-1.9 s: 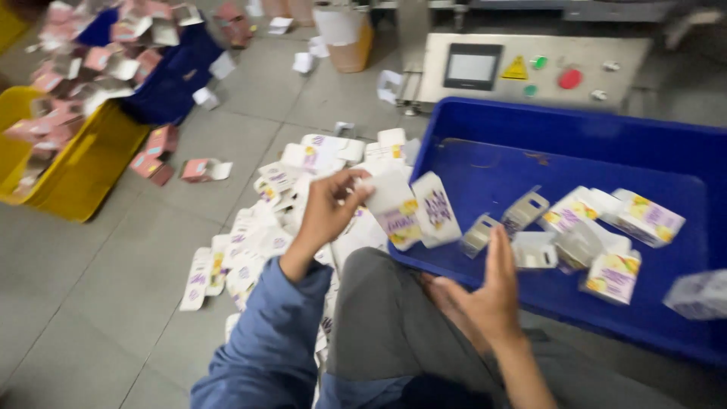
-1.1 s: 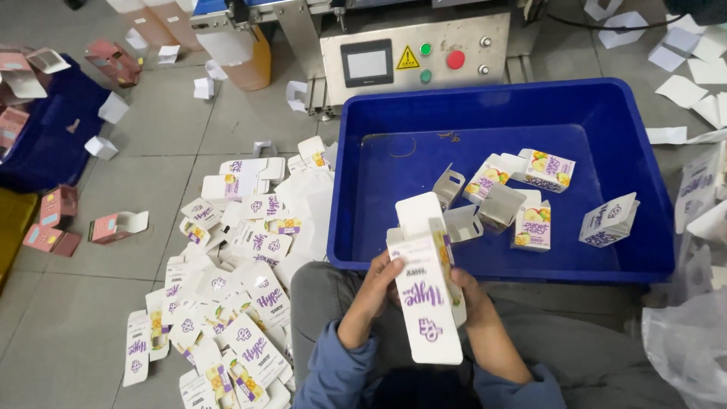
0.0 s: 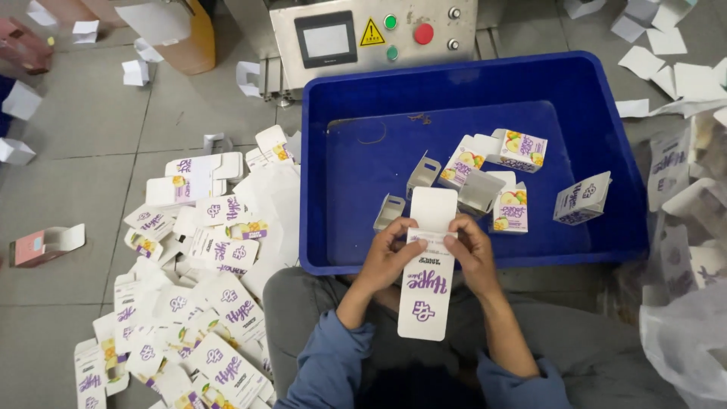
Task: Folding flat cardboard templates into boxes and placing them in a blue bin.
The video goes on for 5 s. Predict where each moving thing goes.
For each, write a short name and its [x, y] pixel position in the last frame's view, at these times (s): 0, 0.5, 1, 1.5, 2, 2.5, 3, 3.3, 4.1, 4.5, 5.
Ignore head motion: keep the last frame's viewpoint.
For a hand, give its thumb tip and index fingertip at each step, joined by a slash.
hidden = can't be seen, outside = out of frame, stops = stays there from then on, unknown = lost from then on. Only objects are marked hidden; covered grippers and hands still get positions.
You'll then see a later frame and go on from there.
white Hype mango carton: [428, 264] [427, 263] [420, 255] [429, 252] [429, 252] [426, 251] [418, 247] [414, 246] [401, 221] [407, 225] [372, 212]
plain white cardboard insert: hidden hidden hidden hidden hidden hidden hidden hidden [281, 194] [277, 186] [373, 187]
left hand: [427, 243]/[421, 236] [422, 250]/[422, 227] [442, 283]/[401, 212] [441, 282]/[415, 218] [438, 279]/[414, 219] [435, 279]/[412, 218] [429, 276]/[402, 214] [427, 273]/[396, 211] [397, 214]/[386, 200] [406, 218]/[392, 199] [365, 213]/[370, 201]
right hand: [445, 238]/[449, 240] [442, 237]/[451, 243] [435, 231]/[440, 224] [445, 226]/[442, 218] [444, 231]/[440, 221] [437, 237]/[435, 217] [415, 236]/[427, 211] [411, 234]/[423, 225] [303, 220]/[288, 208] [288, 207]/[275, 205] [393, 219]/[380, 225]

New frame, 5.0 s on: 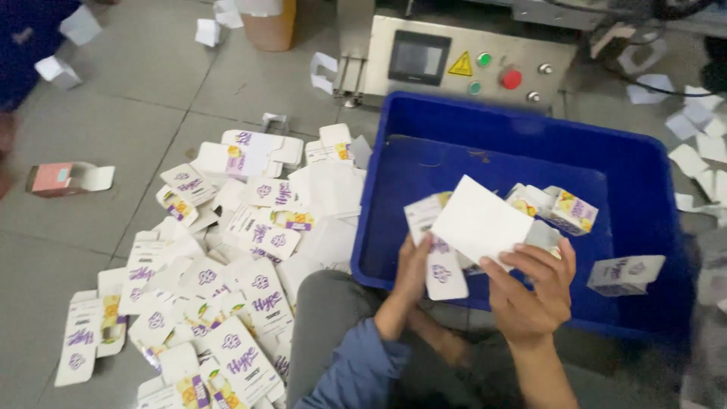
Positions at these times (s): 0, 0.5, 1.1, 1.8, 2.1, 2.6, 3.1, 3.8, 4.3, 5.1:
white Hype mango carton: [435, 241] [438, 239] [437, 239] [440, 238] [438, 238] [423, 226] [411, 223] [414, 220] stops
plain white cardboard insert: [482, 224] [484, 242] [470, 243] [469, 245] [468, 238] [528, 232] [498, 226] [417, 225] [421, 230] hidden
left hand: [429, 240]/[434, 229] [415, 232]/[440, 230] [419, 228]/[443, 229] [418, 229]/[433, 235] [418, 229]/[433, 235] [405, 211]/[430, 225] [394, 212]/[418, 211] [393, 207]/[413, 217] [398, 211]/[415, 220] [391, 210]/[413, 216]
right hand: [492, 261]/[484, 265] [504, 270]/[490, 259] [479, 252]/[472, 239] [455, 263]/[470, 235] [469, 254]/[470, 241] [522, 246]/[548, 239] [504, 252]/[522, 230] [436, 240]/[419, 243] [430, 229]/[428, 217] [424, 253]/[425, 231]

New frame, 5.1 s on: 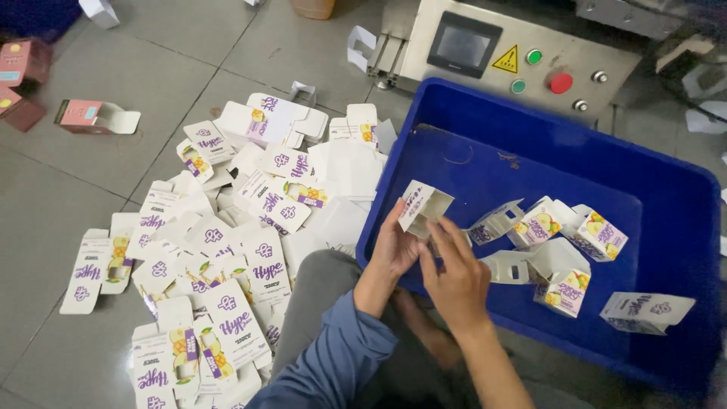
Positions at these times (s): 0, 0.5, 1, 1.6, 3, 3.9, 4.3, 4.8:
white Hype mango carton: [424, 210] [466, 167] [461, 199] [414, 235] stops
plain white cardboard insert: hidden hidden hidden [347, 171] [344, 198] [393, 333] [391, 315] [397, 300]
left hand: [398, 197]/[421, 206] [381, 207]/[383, 194] [386, 206]/[390, 197] [422, 218]/[417, 203] [327, 201]/[316, 210] [394, 326]/[395, 318] [401, 321]/[392, 316] [406, 328]/[393, 306]
right hand: [424, 245]/[429, 222] [481, 199]/[477, 198] [488, 206]/[487, 197] [485, 271]/[490, 291] [490, 286]/[487, 287] [419, 317]/[395, 316] [403, 324]/[406, 301] [399, 325]/[405, 319]

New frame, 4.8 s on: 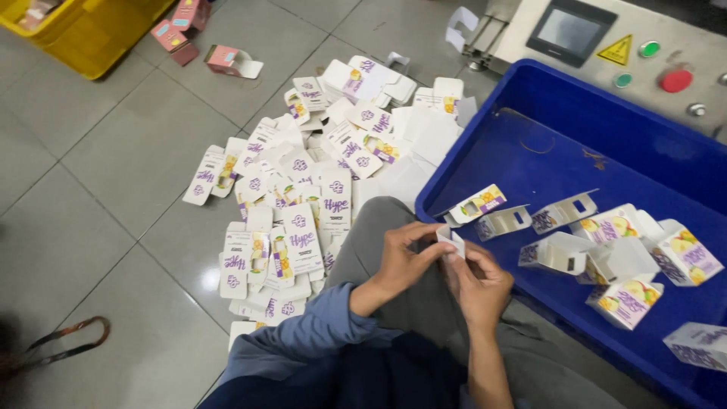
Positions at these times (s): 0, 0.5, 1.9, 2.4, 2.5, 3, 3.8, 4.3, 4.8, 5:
white Hype mango carton: [336, 200] [336, 200] [337, 186] [388, 162] [459, 185] [599, 251] [574, 255] [565, 269] [558, 274] [554, 274]
plain white cardboard insert: [451, 241] [513, 240] [392, 171] stops
left hand: [456, 251]/[448, 229] [359, 195]/[333, 173] [330, 176]/[324, 168] [370, 155]/[369, 144] [431, 179]/[430, 164] [577, 282]/[586, 239] [531, 208]/[537, 232] [561, 293]/[579, 232] [576, 277]/[582, 251] [577, 286]/[575, 257]
right hand: [449, 257]/[456, 253] [498, 239]/[512, 231] [449, 254]/[490, 230] [466, 281]/[514, 240] [443, 279]/[552, 231] [552, 275]/[580, 262] [585, 281]/[624, 253] [572, 270]/[599, 244] [562, 270]/[578, 273] [558, 270]/[573, 275]

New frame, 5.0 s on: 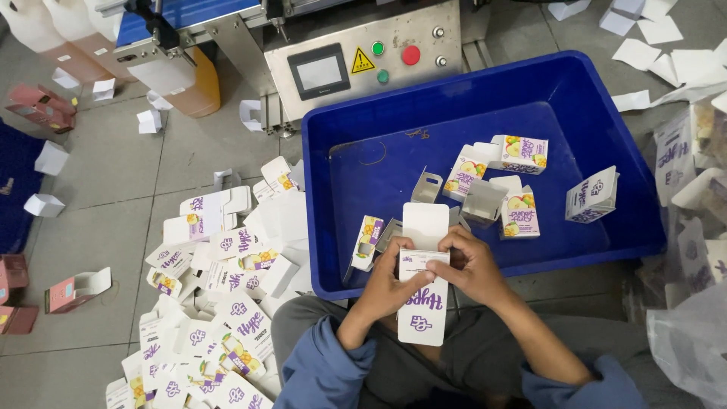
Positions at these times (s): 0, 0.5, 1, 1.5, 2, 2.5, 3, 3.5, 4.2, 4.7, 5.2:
white Hype mango carton: [424, 275] [421, 266] [428, 261] [433, 262] [430, 264] [425, 265] [427, 266] [426, 265] [432, 273] [427, 276] [427, 258]
left hand: [435, 277]/[420, 255] [443, 291]/[407, 232] [439, 288]/[399, 223] [439, 292]/[403, 225] [436, 293]/[403, 224] [439, 294]/[405, 223] [436, 297]/[411, 225] [438, 295]/[404, 224] [441, 308]/[411, 223] [441, 306]/[407, 223] [442, 293]/[393, 220]
right hand: [430, 265]/[443, 259] [424, 265]/[441, 220] [433, 247]/[442, 236] [439, 243]/[431, 226] [441, 245]/[427, 229] [447, 250]/[428, 231] [449, 247]/[435, 230] [433, 261]/[427, 228] [434, 266]/[425, 232] [431, 263]/[416, 235] [446, 262]/[456, 213]

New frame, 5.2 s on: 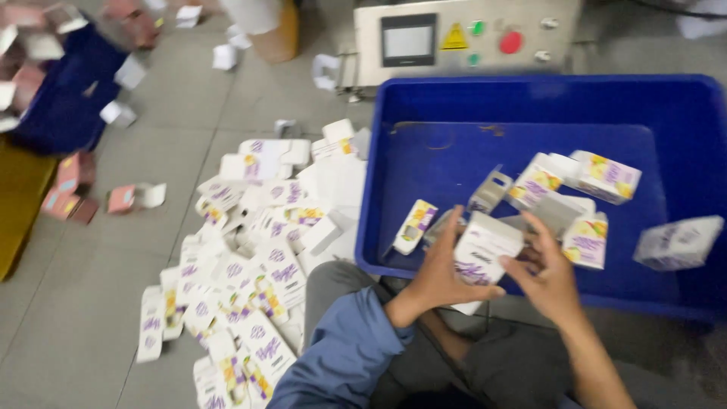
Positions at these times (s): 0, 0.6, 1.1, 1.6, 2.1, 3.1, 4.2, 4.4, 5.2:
white Hype mango carton: [485, 252] [469, 224] [440, 197] [428, 196] [405, 195] [419, 198] [422, 203] [422, 205] [430, 201]
plain white cardboard insert: [321, 235] [321, 235] [310, 237] [328, 218] [385, 284] [411, 203] hidden hidden [420, 207]
left hand: [497, 292]/[459, 204] [440, 205]/[457, 210] [415, 189]/[440, 195] [404, 186]/[429, 190] [384, 188]/[406, 185] [393, 184]/[422, 189] [409, 189]/[426, 198] stops
right hand: [503, 262]/[528, 213] [491, 251]/[494, 276] [329, 241]/[316, 233] [331, 233]/[328, 222] [405, 297]/[394, 272] [402, 218]/[411, 212] [425, 209]/[418, 205] [417, 212]/[411, 211] [431, 209]/[426, 213]

